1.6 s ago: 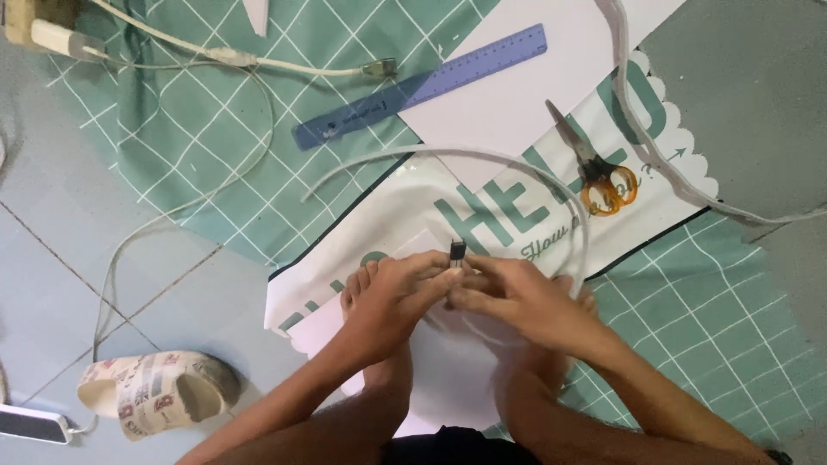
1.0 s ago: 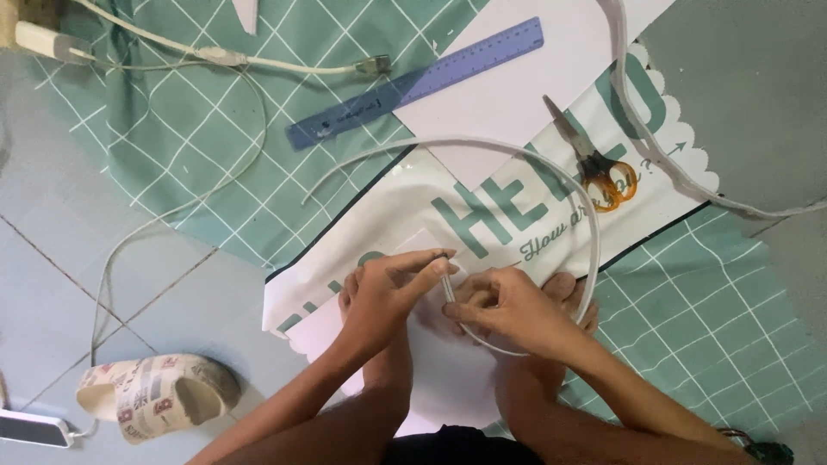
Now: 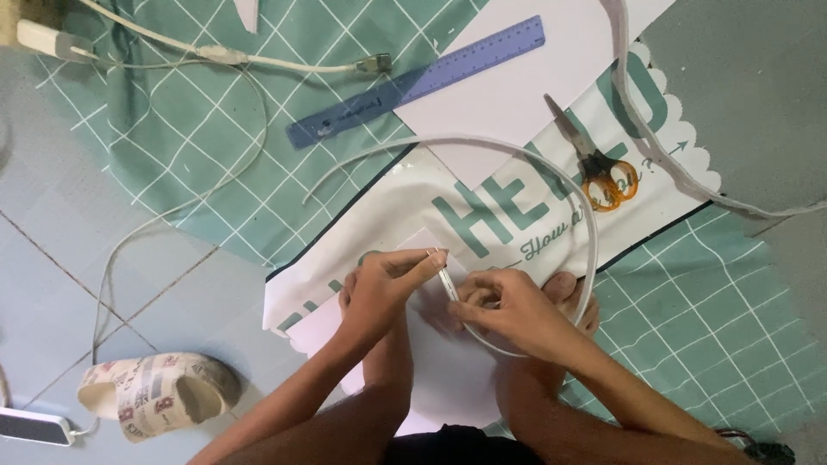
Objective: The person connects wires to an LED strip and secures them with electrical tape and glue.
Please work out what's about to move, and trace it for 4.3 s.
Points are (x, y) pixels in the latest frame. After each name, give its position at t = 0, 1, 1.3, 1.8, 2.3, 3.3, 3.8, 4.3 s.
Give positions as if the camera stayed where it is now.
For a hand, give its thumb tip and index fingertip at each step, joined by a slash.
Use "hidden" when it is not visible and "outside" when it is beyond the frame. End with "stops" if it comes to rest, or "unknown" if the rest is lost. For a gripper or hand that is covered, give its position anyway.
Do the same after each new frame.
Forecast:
LED strip with black taped end: (448, 283) (452, 282) (452, 280) (455, 285) (465, 282) stops
left hand: (443, 262)/(438, 250) (449, 274)/(447, 256) (446, 271)/(442, 263) (451, 275)/(445, 264) (459, 279)/(448, 274) (455, 284)/(447, 269) (454, 283)/(446, 257) (449, 273)/(446, 269)
right hand: (451, 310)/(459, 312) (452, 307)/(454, 302) (452, 304)/(454, 301) (456, 309)/(460, 313) (459, 294)/(473, 320) stops

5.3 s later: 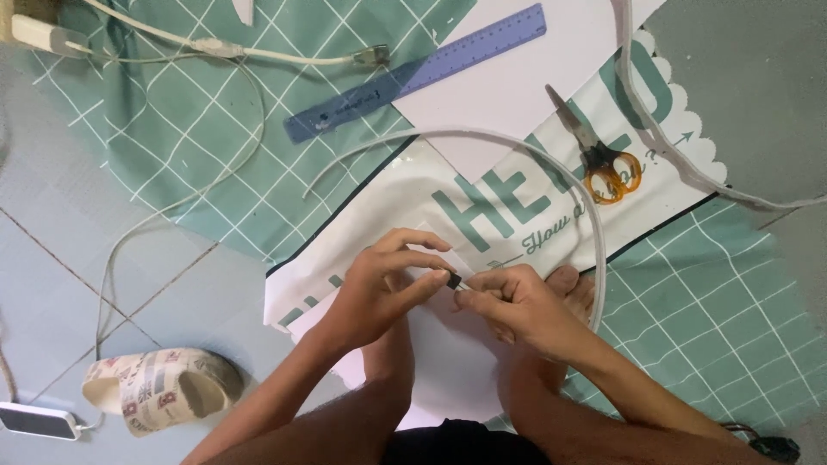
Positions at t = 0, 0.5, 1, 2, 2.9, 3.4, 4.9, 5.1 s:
LED strip with black taped end: (463, 285) (463, 290) (462, 290) (531, 238) (457, 150) (425, 159) (389, 150) (393, 142)
white power cord with clear connector: (220, 48) (220, 48) (220, 48) (211, 28) (205, 74) (231, 59) (248, 76) (247, 76)
left hand: (448, 286)/(452, 270) (457, 298)/(455, 274) (444, 297)/(445, 284) (364, 59)/(359, 30) (307, 159)/(312, 130) (316, 168)/(312, 119) (327, 181)/(330, 139) (330, 180)/(329, 139)
right hand: (462, 295)/(468, 319) (459, 303)/(474, 327) (458, 309)/(458, 322) (529, 261)/(526, 254) (490, 168)/(479, 183) (465, 162)/(503, 225) (430, 162)/(462, 219) (433, 160)/(482, 213)

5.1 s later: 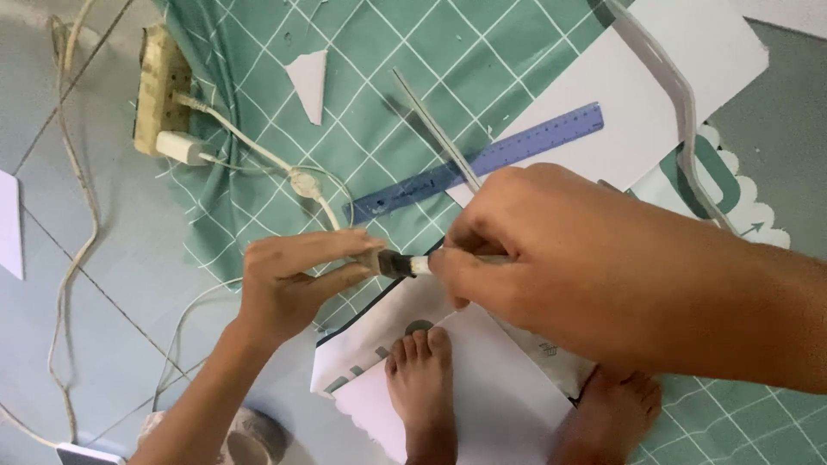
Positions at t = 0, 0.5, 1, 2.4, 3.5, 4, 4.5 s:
LED strip with black taped end: (420, 265) (427, 256) (447, 266) (443, 269) hidden (427, 281) (433, 286)
white power cord with clear connector: (305, 183) (301, 186) (291, 190) (285, 186) (305, 189) (308, 192) (313, 196)
left hand: (371, 274)/(371, 239) (371, 274)/(372, 242) (380, 281)/(386, 249) (378, 281)/(382, 251) (365, 301)/(364, 264) (371, 302)/(370, 262) (376, 302)/(377, 266)
right hand: (458, 282)/(509, 338) (462, 269)/(480, 314) (475, 273)/(489, 304) (468, 284)/(466, 300) unknown

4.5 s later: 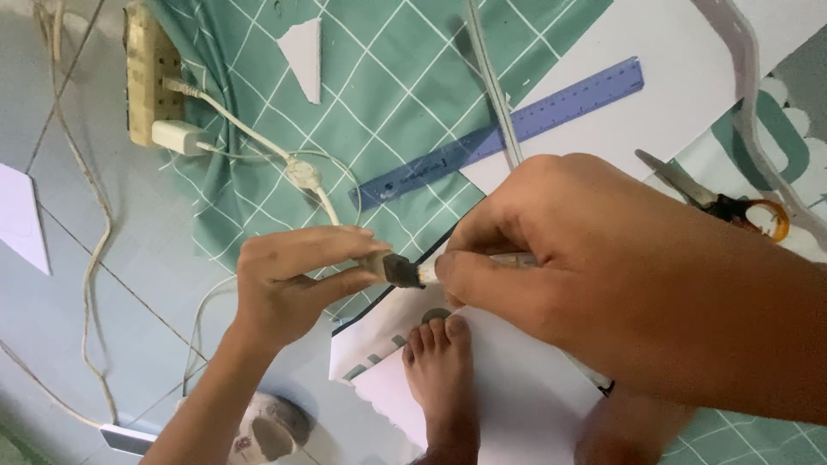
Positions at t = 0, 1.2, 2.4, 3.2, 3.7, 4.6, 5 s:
LED strip with black taped end: (426, 274) (426, 273) (460, 261) (456, 259) (457, 248) (459, 264) (456, 273)
white power cord with clear connector: (302, 173) (312, 170) (293, 179) (283, 186) (272, 192) (259, 192) (262, 192)
left hand: (378, 284)/(375, 248) (379, 287)/(376, 245) (390, 284)/(394, 246) (389, 280)/(392, 246) (387, 271)/(385, 239) (389, 286)/(401, 246) (386, 293)/(401, 253)
right hand: (472, 291)/(480, 330) (471, 298)/(491, 351) (488, 267)/(494, 300) (480, 272)/(470, 286) (478, 271)/(468, 251) (477, 281)/(468, 280) (472, 288)/(460, 286)

